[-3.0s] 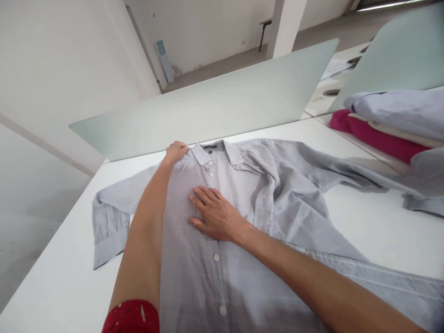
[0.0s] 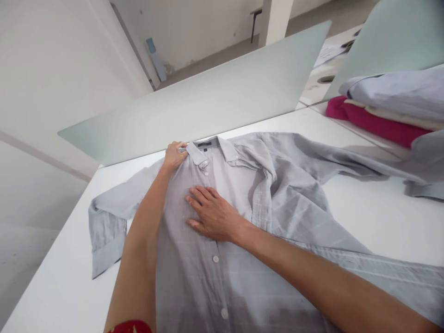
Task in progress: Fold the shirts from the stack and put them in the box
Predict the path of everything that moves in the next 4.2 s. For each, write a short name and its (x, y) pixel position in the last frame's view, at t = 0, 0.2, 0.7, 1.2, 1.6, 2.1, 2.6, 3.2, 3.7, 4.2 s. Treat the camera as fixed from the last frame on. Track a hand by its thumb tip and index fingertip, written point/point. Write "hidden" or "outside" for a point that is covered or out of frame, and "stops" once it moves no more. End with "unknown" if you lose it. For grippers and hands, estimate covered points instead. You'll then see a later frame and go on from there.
left hand: (186, 152)/(188, 149) (186, 147)/(187, 147) (185, 147)/(188, 144) (180, 155)/(180, 153) (177, 154)/(171, 157) (173, 153)/(169, 155) (171, 154)/(171, 156) (160, 164)/(159, 164) (170, 158)/(167, 158) (178, 154)/(174, 157)

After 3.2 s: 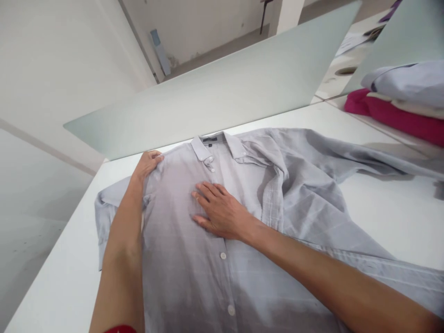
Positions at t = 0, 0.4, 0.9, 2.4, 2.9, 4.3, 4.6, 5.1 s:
left hand: (165, 159)/(164, 159) (176, 153)/(172, 154) (184, 149)/(179, 152) unknown
right hand: (192, 216)/(192, 194) (192, 216)/(192, 194) (192, 217)/(192, 194) (192, 217)/(192, 194) (189, 216)/(193, 194) (302, 186)/(286, 170) (310, 181)/(296, 174) (231, 163)/(233, 150)

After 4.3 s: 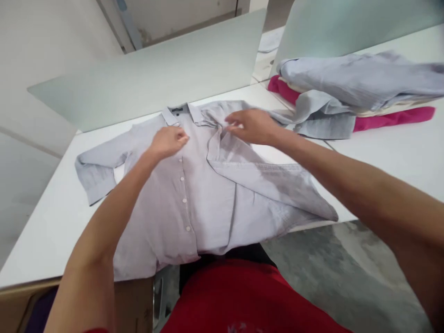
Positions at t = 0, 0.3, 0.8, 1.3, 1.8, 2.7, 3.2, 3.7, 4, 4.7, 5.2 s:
light grey button-up shirt: (198, 178) (198, 178) (200, 179) (201, 179) (199, 179) (195, 177) (195, 177) (194, 178) (193, 179) (193, 180) (186, 181)
left hand: (185, 138)/(185, 143) (229, 195)/(222, 181) (243, 184)/(251, 175) (250, 181)/(253, 176) (232, 197)/(239, 192) (181, 214)/(174, 200) (196, 226)/(197, 208) (204, 237)/(215, 229) (212, 243)/(214, 239) (211, 234)/(216, 233) (187, 252)/(195, 269)
right hand: (225, 130)/(221, 124) (234, 131)/(230, 130) (192, 128)/(194, 118) (198, 122)/(202, 119) (202, 121)/(201, 119) (198, 114)/(191, 109) (194, 127)/(189, 126) (196, 112)/(195, 114) (189, 106)/(187, 107) (191, 107)/(185, 107) (179, 120)/(173, 119)

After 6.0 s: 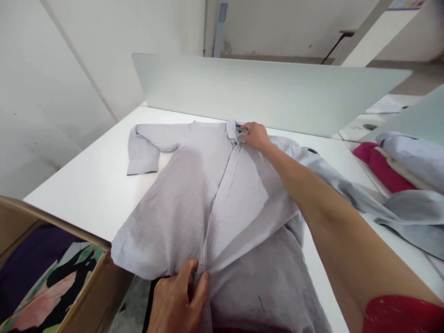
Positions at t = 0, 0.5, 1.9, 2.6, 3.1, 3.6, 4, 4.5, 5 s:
light grey button-up shirt: (223, 197) (221, 198) (222, 196) (221, 197) (223, 198) (218, 212) (220, 211) (224, 224) (225, 220)
left hand: (200, 271)/(199, 274) (203, 273)/(194, 261) (200, 270)/(198, 266) (198, 268)/(199, 274) (198, 275)/(198, 280) (181, 287)/(188, 281) (187, 281)/(190, 277) (213, 267)/(218, 244) (232, 244)/(249, 247)
right hand: (246, 136)/(240, 130) (249, 137)/(244, 132) (248, 139)/(242, 132) (231, 143)/(238, 141) (235, 155)/(236, 148) (239, 215)/(230, 199) (311, 299)/(305, 290) (315, 331)/(313, 328) outside/(311, 324)

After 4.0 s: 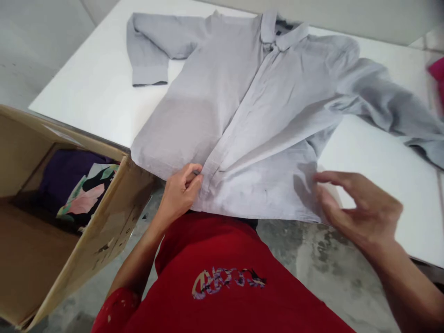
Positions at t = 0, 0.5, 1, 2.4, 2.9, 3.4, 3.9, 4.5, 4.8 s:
light grey button-up shirt: (241, 113) (245, 123) (248, 113) (242, 119) (242, 120) (241, 119) (234, 122) (226, 136) (227, 138)
left hand: (201, 178)/(203, 177) (231, 155)/(238, 136) (255, 130)/(277, 127) (210, 182)/(212, 170) (211, 182)/(213, 169) (211, 182)/(214, 168) (189, 195)/(190, 194) (198, 196)/(202, 196) (196, 202)/(200, 201)
right hand: (312, 187)/(311, 179) (304, 210)/(305, 206) (296, 213)/(306, 202) (288, 222)/(287, 228) (274, 220)/(279, 221) (237, 203)/(233, 178) (235, 201)/(232, 176) (237, 202)/(230, 187) (214, 226)/(219, 221)

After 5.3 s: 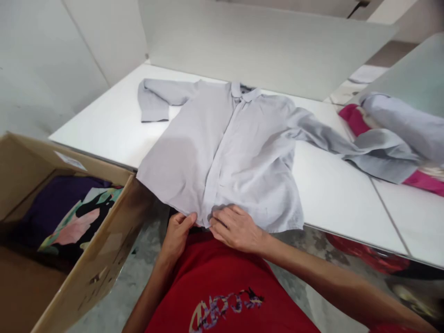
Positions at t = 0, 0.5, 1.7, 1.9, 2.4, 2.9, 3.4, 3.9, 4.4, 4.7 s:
light grey button-up shirt: (226, 148) (226, 149) (226, 145) (224, 147) (229, 148) (231, 144) (236, 146) (235, 150) (231, 147) (240, 143)
left hand: (197, 213)/(198, 219) (198, 213)/(197, 221) (209, 214)/(201, 217) (207, 211)/(201, 216) (207, 210)/(200, 215) (205, 213)/(198, 206) (206, 210)/(191, 191) (206, 212)/(201, 204) (211, 211)/(206, 215) (205, 231)/(204, 230)
right hand: (210, 225)/(211, 223) (211, 224)/(213, 227) (309, 136)/(308, 124) (307, 132)/(299, 129) (315, 127)/(307, 122) (322, 215)/(330, 208) (308, 227)/(301, 225) (312, 238)/(310, 253) (294, 204)/(298, 187) (281, 176)/(287, 154)

